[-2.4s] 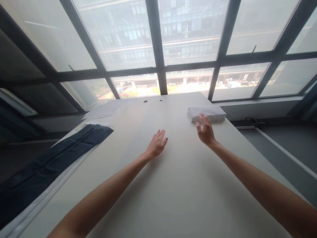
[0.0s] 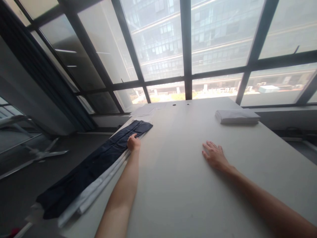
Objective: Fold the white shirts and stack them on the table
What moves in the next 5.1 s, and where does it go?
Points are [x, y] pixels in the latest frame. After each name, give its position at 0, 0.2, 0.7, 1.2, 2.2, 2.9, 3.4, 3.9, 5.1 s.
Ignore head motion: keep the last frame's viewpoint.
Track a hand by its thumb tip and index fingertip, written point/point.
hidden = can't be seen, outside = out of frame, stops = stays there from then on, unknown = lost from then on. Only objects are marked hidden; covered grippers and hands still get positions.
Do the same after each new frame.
navy button-up shirt: [109, 153] [109, 153] [118, 153] [152, 148] [162, 149] [179, 152] [183, 154] [184, 154] [188, 151]
left hand: [136, 138]/[136, 134] [136, 138]/[136, 136] [152, 132]/[153, 132] [186, 149]/[188, 146] [174, 159]/[177, 151] [174, 147]/[177, 142] [176, 158]/[171, 149] [182, 146]/[179, 138] [183, 146]/[180, 139]
right hand: [204, 151]/[203, 145] [204, 151]/[203, 145] [204, 151]/[203, 145] [204, 151]/[203, 144] [205, 149]/[204, 142] [198, 156]/[195, 153] [201, 152]/[197, 150] [202, 155]/[196, 151] [219, 132]/[218, 131]

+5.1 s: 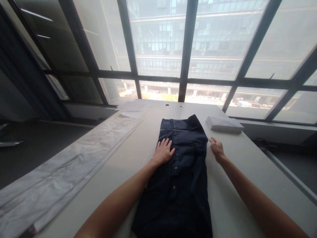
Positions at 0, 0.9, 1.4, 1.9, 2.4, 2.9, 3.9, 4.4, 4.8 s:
navy button-up shirt: [178, 155] [181, 157] [183, 158] [184, 159] [184, 159] [187, 159] [181, 161] stops
right hand: [211, 138]/[209, 137] [224, 167]/[218, 156] [217, 169]/[213, 158] [241, 173]/[236, 164] [197, 159]/[197, 150] [201, 162]/[202, 153] stops

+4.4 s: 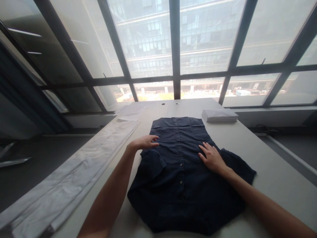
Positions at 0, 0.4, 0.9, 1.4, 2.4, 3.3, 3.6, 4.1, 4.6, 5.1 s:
navy button-up shirt: [180, 155] [180, 154] [180, 156] [180, 156] [179, 155] [180, 139] [181, 140] [183, 143] [180, 141] [181, 141]
left hand: [159, 146]/[160, 141] [163, 164]/[162, 160] [108, 153]/[107, 151] [145, 168]/[146, 156] [156, 163]/[158, 153] [161, 146]/[162, 140] [171, 170]/[173, 164] [179, 207]/[186, 200] [182, 156]/[183, 147] [182, 157]/[183, 147]
right hand: [200, 153]/[199, 146] [200, 153]/[199, 146] [200, 153]/[199, 146] [201, 152]/[201, 145] [199, 157]/[200, 147] [198, 140]/[196, 137] [190, 171]/[191, 169] [203, 203]/[200, 203] [183, 155]/[179, 145] [187, 148]/[184, 143]

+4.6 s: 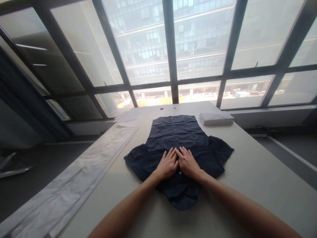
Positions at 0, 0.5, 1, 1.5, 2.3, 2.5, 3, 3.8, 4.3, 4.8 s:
left hand: [179, 161]/[180, 151] [179, 161]/[180, 151] [179, 161]/[180, 151] [179, 161]/[180, 151] [179, 161]/[180, 151] [179, 161]/[180, 151] [174, 152]/[176, 145] [139, 142]/[145, 140] [169, 150]/[169, 144] [171, 155]/[170, 147]
right hand: [180, 159]/[176, 149] [184, 152]/[181, 147] [229, 136]/[223, 132] [204, 138]/[193, 140] [210, 137]/[201, 135] [201, 142]/[194, 141] [201, 142]/[194, 141] [201, 143]/[195, 141] [200, 142]/[194, 141] [222, 138]/[217, 134]

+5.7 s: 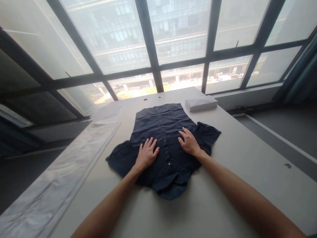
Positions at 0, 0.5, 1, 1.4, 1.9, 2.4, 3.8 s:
right hand: [179, 138]/[178, 131] [179, 138]/[178, 131] [179, 136]/[180, 130] [177, 139]/[177, 132] [188, 132]/[189, 127] [189, 127]/[179, 129] [188, 129]/[186, 125]

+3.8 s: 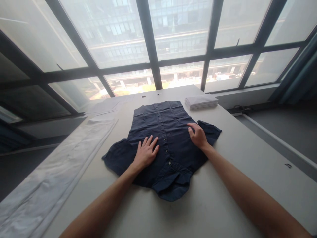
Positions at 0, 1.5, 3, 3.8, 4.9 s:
navy button-up shirt: [165, 137] [166, 143] stops
left hand: [158, 146]/[158, 138] [165, 144]/[165, 134] [167, 142]/[170, 132] [128, 133]/[131, 128] [160, 141]/[158, 133]
right hand: [189, 127]/[186, 124] [190, 118]/[184, 118] [187, 122]/[177, 124] [187, 122]/[177, 123] [201, 120]/[194, 118]

